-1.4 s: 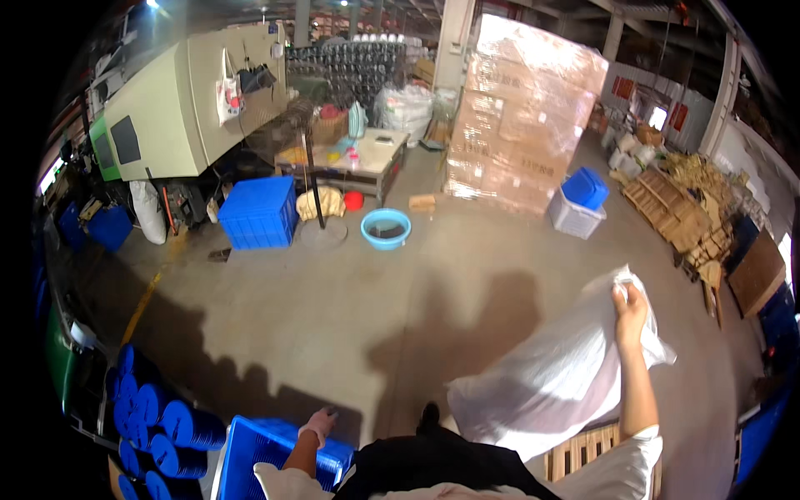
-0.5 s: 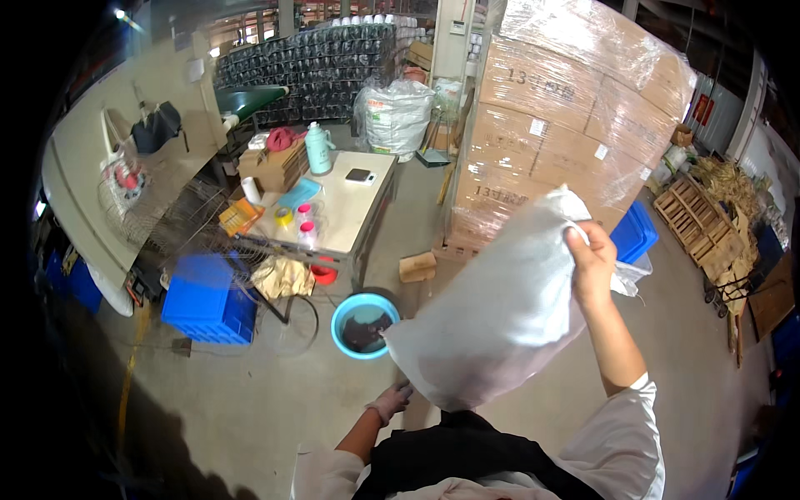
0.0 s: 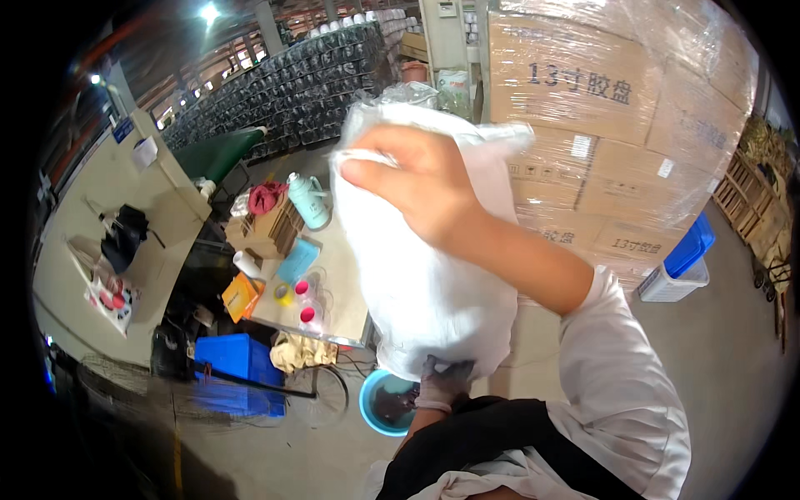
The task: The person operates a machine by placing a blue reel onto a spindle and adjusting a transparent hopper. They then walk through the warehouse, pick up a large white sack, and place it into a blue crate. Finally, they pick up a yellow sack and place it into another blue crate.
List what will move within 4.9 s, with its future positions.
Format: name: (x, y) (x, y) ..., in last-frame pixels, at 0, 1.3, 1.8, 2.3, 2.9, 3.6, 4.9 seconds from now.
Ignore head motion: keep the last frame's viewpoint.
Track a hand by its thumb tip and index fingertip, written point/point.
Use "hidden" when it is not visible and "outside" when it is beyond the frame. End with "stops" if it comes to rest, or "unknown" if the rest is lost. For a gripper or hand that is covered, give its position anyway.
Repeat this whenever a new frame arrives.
large white woven sack: (431, 256) (417, 42) (431, 42) (432, 33) (427, 63) (415, 58) (417, 77)
left hand: (429, 355)/(457, 348) (420, 86)/(427, 84) (431, 51)/(437, 50) (433, 48)/(438, 47) (373, 85)/(374, 90) (384, 78)/(388, 80) (381, 84)/(384, 87)
right hand: (349, 170)/(354, 170) (433, 10)/(432, 11) unknown

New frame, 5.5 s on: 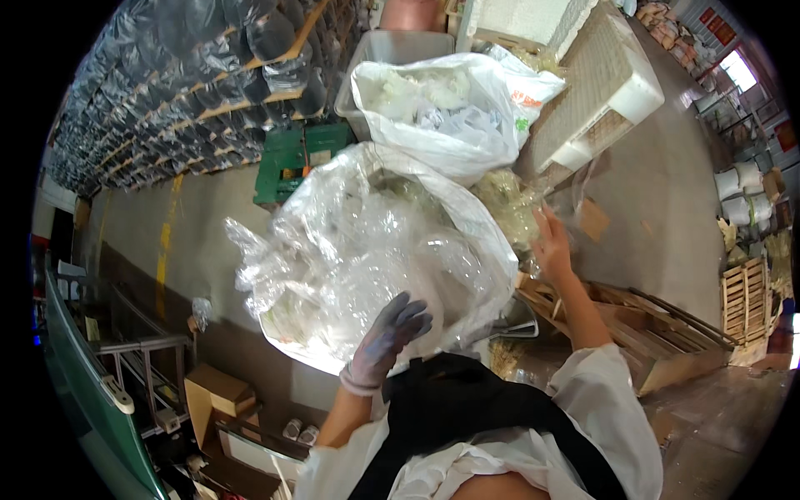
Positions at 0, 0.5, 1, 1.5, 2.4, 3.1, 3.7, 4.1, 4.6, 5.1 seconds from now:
left hand: (391, 337)/(409, 297) (505, 400)/(518, 378) outside outside outside outside outside (658, 488)/(657, 483) (671, 476)/(669, 474) (697, 442)/(697, 440)
right hand: (535, 242)/(537, 213) (508, 447)/(516, 439) outside outside outside outside outside outside outside (675, 492)/(673, 492)

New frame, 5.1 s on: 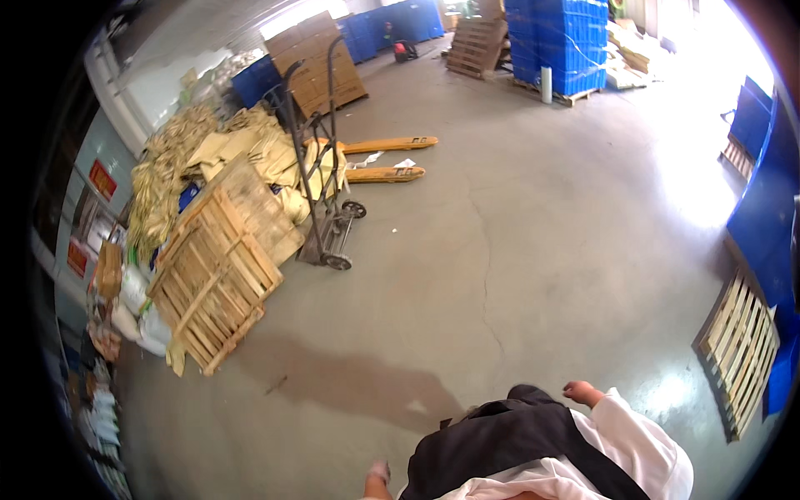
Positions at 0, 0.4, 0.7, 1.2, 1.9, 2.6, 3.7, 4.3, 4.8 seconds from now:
yellow sack with grey-green lining: (326, 167) (326, 167) (326, 167) (326, 167) (326, 167) (326, 167) (324, 150) (369, 125) (384, 110)
left hand: (387, 466)/(384, 464) (386, 296)/(384, 295) (372, 309)/(371, 316) (370, 183)/(367, 188) (368, 147)/(365, 153) (358, 157)/(354, 161) (345, 152)/(345, 161) (393, 126)/(395, 129) (400, 121)/(410, 123)
right hand: (561, 394)/(563, 390) (544, 319)/(547, 322) (494, 216)/(497, 218) (486, 180)/(488, 183) (426, 120)/(429, 122) (348, 158)/(347, 161) (329, 139)/(333, 135) (365, 129)/(365, 137) (402, 121)/(399, 136)

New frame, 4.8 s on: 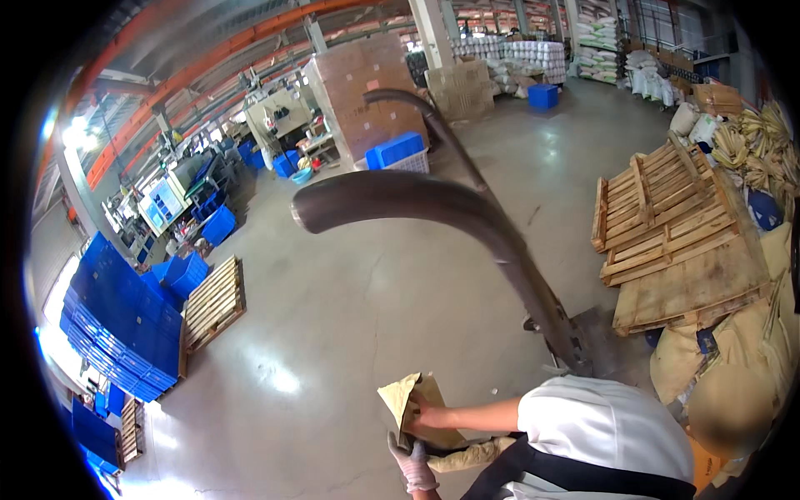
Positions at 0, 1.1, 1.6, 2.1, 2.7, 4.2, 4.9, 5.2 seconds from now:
yellow sack with grey-green lining: (428, 419) (281, 273) (276, 233) (244, 212) (239, 183) (209, 191) (190, 212) (179, 218)
left hand: (419, 443)/(393, 432) (268, 309)/(264, 301) (268, 247)/(273, 247) (234, 223)/(237, 219) (239, 197)/(242, 194) (211, 199)/(205, 199) (189, 222)/(187, 223) (177, 222)/(178, 223)
right hand: (403, 425)/(404, 387) (296, 274)/(292, 273) (297, 215)/(288, 222) (258, 214)/(258, 220) (243, 179)/(241, 176) (213, 197)/(211, 197) (189, 211)/(190, 214) (181, 221)/(180, 223)

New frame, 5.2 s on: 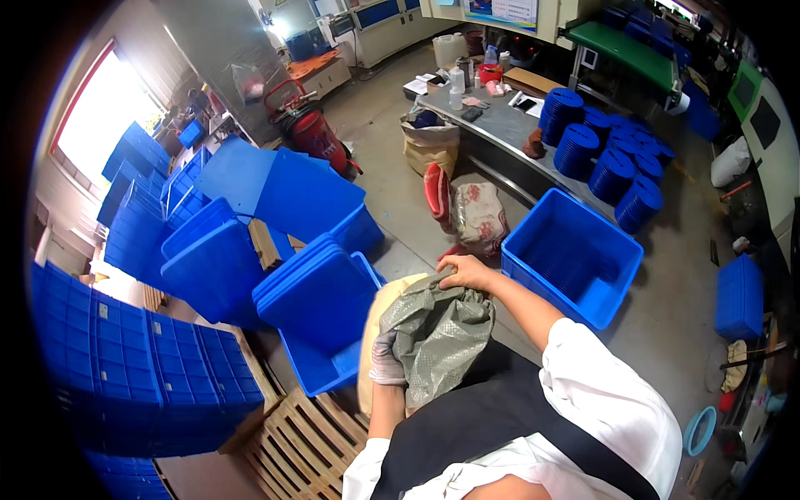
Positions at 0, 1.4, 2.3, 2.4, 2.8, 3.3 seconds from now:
yellow sack with grey-green lining: (428, 335) (363, 97) (355, 71) (349, 70) (343, 70) (336, 76)
left hand: (393, 332)/(403, 314) (328, 114)/(333, 113) (330, 82)/(332, 83) (323, 80)/(320, 84) (343, 72)/(342, 70) (343, 78)/(344, 80)
right hand: (441, 288)/(438, 271) (402, 83)/(398, 82) (386, 50)/(383, 49) (379, 48)/(377, 48) (357, 51)/(366, 52) (341, 65)/(346, 63)

